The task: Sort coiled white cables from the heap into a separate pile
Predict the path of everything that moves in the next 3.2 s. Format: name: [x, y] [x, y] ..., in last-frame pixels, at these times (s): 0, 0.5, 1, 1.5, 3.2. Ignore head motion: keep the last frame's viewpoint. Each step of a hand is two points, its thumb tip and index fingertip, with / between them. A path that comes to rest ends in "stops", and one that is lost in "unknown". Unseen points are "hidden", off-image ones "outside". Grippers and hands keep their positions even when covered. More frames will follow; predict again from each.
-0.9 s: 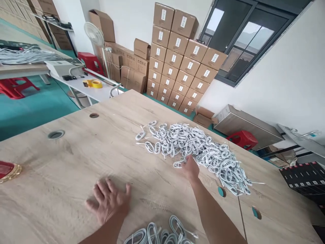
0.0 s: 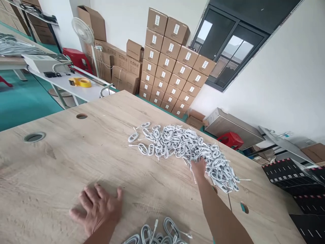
bunch of coiled white cables: [196, 160] [188, 184] [172, 200] [165, 220] hidden
right hand: [190, 159]/[198, 156] [195, 173]/[195, 178] [173, 203]/[175, 197] [192, 163]/[193, 160] [190, 167]/[191, 167]

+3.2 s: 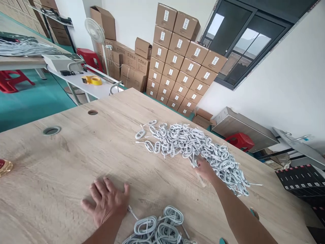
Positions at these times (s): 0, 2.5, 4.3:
right hand: [196, 167]/[197, 167] [181, 199]/[178, 193] [218, 166]/[220, 167]

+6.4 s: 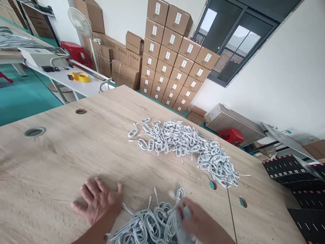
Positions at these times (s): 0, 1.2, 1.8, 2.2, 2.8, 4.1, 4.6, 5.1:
coiled white cable: hidden hidden hidden hidden hidden hidden [186, 156] [191, 171]
coiled white cable: hidden hidden hidden hidden hidden hidden [190, 163] [187, 186]
right hand: [186, 223]/[183, 213] [158, 206]/[154, 202] [191, 149]/[188, 146] [201, 164]/[200, 163] [179, 160]/[181, 151] [177, 151]/[182, 144] [191, 157]/[191, 156] [199, 167]/[202, 166]

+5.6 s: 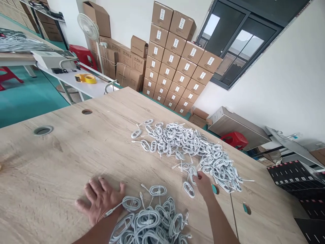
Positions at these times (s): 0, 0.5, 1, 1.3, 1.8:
coiled white cable: [185, 166] [185, 166] [188, 171] [190, 173] hidden
right hand: [193, 175]/[195, 178] [188, 199]/[186, 182] [188, 181]/[186, 165] [189, 183]/[188, 172] [178, 172]/[177, 160]

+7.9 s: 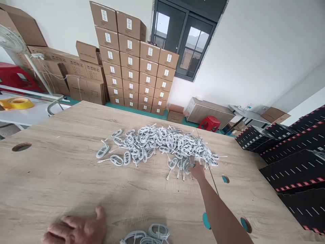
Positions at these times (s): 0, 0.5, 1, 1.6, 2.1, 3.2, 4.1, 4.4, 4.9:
coiled white cable: [192, 163] [161, 223] [147, 227] [147, 227] hidden hidden hidden hidden hidden
coiled white cable: [182, 165] [182, 165] [179, 163] [169, 200] hidden hidden hidden hidden hidden
coiled white cable: [172, 163] [172, 163] [172, 163] [172, 163] [172, 163] [172, 163] [163, 160] [170, 161] [170, 167]
right hand: [191, 167]/[195, 161] [185, 182]/[183, 171] [180, 165]/[181, 158] [178, 189]/[174, 183] [184, 157]/[182, 155] [178, 164]/[173, 160] [164, 163]/[161, 157] [173, 160]/[173, 157] [170, 175]/[172, 174]

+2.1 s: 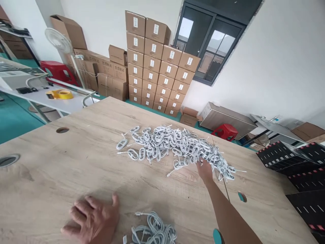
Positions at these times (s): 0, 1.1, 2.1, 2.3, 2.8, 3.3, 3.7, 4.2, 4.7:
coiled white cable: hidden hidden hidden hidden hidden [178, 156] [181, 159] [153, 226] [151, 221]
right hand: [196, 162]/[194, 160] [189, 168]/[184, 163] [175, 165]/[173, 158] [185, 163]/[185, 159] [181, 177]/[183, 177] [177, 155]/[183, 148] [180, 158]/[182, 158] [190, 166]/[191, 162] [193, 153]/[196, 150]

